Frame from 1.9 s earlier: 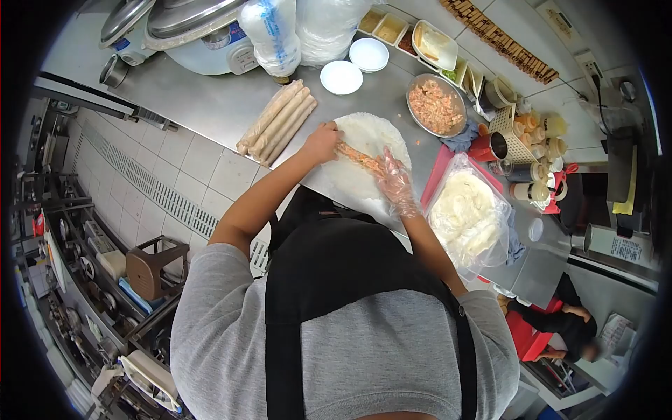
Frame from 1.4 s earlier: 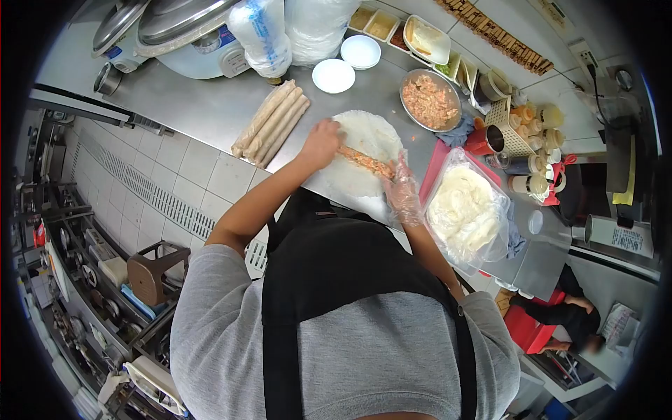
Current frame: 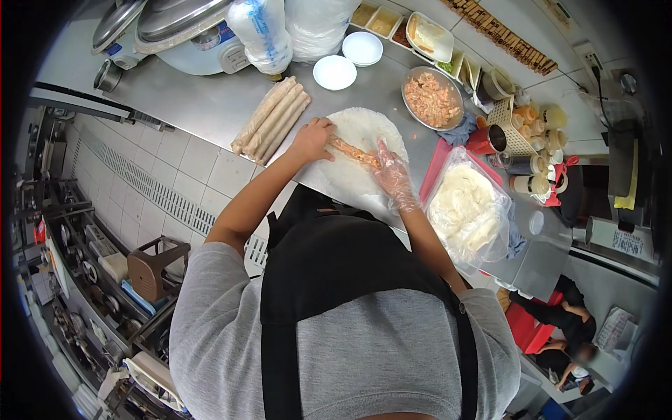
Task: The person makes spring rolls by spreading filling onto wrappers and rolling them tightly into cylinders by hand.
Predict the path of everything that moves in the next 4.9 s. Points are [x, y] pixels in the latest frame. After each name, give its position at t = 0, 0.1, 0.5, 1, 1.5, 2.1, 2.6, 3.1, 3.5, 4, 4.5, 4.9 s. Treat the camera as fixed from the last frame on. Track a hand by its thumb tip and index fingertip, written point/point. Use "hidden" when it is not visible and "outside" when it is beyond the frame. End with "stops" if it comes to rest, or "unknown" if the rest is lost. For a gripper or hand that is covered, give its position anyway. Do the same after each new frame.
right hand: [370, 168]/[382, 136] [370, 170]/[383, 138] [382, 172]/[394, 140] [392, 173]/[409, 144] [366, 159]/[376, 134] [366, 171]/[384, 136] [367, 168]/[376, 134] [389, 176]/[400, 145] [380, 176]/[389, 143] [387, 177]/[400, 147] [386, 172]/[398, 147] [386, 175]/[390, 146]

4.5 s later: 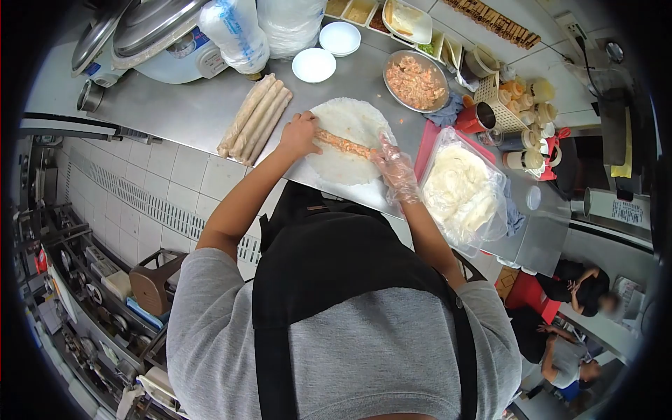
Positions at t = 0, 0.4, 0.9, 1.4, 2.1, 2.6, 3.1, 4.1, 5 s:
right hand: [375, 160]/[385, 134] [375, 162]/[376, 133] [368, 160]/[374, 121] [370, 161]/[377, 128] [357, 157]/[366, 125] [381, 165]/[383, 138] [390, 164]/[393, 158] [377, 158]/[381, 139] [376, 165]/[384, 136]

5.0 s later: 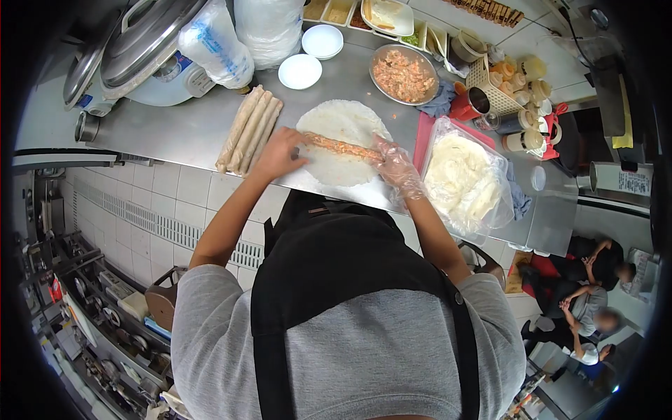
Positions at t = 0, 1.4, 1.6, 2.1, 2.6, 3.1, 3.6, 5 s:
spring roll wrapper with filling: [341, 144] [341, 144] [341, 144] [340, 143] [341, 138] [350, 127] [343, 131] [337, 135]
left hand: [304, 160]/[304, 137] [305, 146]/[316, 116] [307, 149]/[318, 120] [318, 174]/[327, 170] [325, 148]/[334, 144] [330, 115]/[338, 100] [335, 149]/[349, 117] [372, 168]/[372, 147]
right hand: [373, 164]/[378, 133] [380, 164]/[384, 135] [382, 165]/[386, 134] [382, 159]/[393, 135] [377, 160]/[385, 133] [378, 136]/[397, 110] [354, 152]/[361, 121] [369, 128]/[356, 109]

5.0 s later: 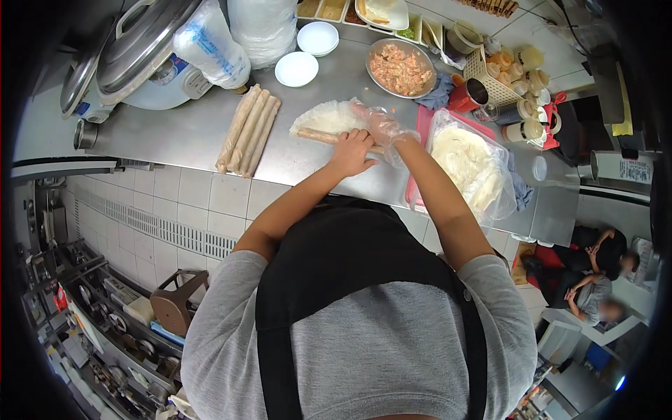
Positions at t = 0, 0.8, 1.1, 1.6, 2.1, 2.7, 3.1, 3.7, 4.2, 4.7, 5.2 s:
left hand: [373, 163]/[371, 142] [321, 151]/[318, 137] [308, 151]/[306, 138] [306, 150]/[305, 139] [338, 149]/[339, 122] [310, 131]/[305, 129] [324, 141]/[321, 132] [327, 119]/[330, 108] [320, 79]/[305, 78] [355, 130]/[346, 116] [344, 125]/[321, 121]
right hand: [368, 123]/[354, 104] [369, 129]/[360, 108] [364, 128]/[357, 104] [323, 150]/[318, 124] [341, 152]/[339, 119] [373, 142]/[377, 138] [372, 138]/[371, 133] [375, 135]/[368, 125] [374, 133]/[371, 128] [376, 135]/[381, 123] [378, 137]/[385, 121]

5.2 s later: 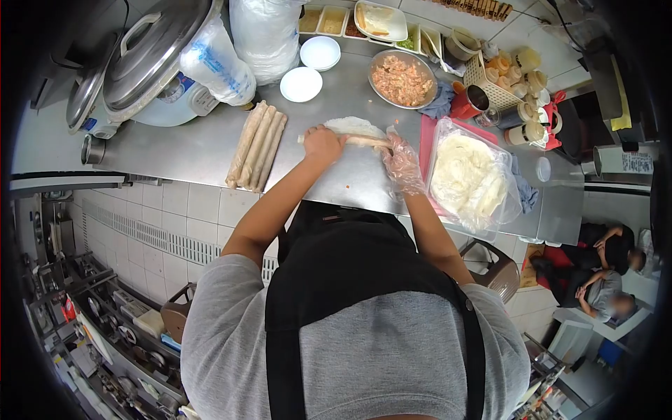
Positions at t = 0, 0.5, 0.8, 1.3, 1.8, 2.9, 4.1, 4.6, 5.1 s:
spring roll wrapper with filling: [350, 138] [349, 138] [348, 138] [345, 134] [347, 123] [359, 133] [394, 108] [357, 142] [353, 136]
left hand: [350, 138]/[327, 135] [359, 139]/[327, 125] [358, 144]/[327, 130] [336, 143]/[335, 132] [345, 130]/[344, 121] [369, 142]/[370, 120] [406, 112]/[400, 114] [330, 122]/[315, 110] [386, 153]/[384, 145]
right hand: [384, 149]/[389, 133] [382, 148]/[387, 131] [374, 148]/[380, 131] [367, 134]/[367, 127] [363, 124]/[361, 116] [397, 149]/[397, 141] [402, 104]/[408, 99] [383, 159]/[389, 148] [386, 147]/[383, 152]

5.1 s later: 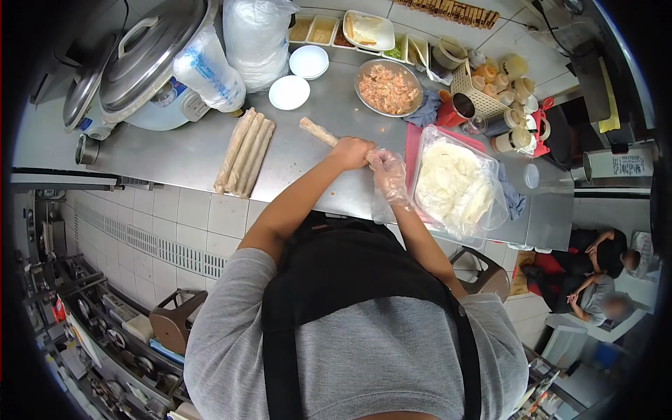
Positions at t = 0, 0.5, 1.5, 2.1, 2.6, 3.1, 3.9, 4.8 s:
spring roll wrapper with filling: [338, 144] [337, 142] [204, 171] [221, 150] stops
thin white spring roll wrapper: hidden hidden hidden hidden hidden [458, 181] [383, 157] [328, 157]
left hand: [371, 161]/[369, 152] [376, 154]/[373, 146] [205, 191]/[195, 184] [216, 152]/[213, 146] [394, 133]/[395, 122] [465, 213]/[467, 215] [343, 120]/[391, 128] [319, 126]/[337, 129]
right hand: [370, 155]/[367, 159] [370, 144]/[379, 140] [205, 144]/[204, 145] [285, 150]/[279, 141] [414, 213]/[417, 202] [451, 266]/[450, 259] [437, 169]/[401, 169] [339, 134]/[339, 132]

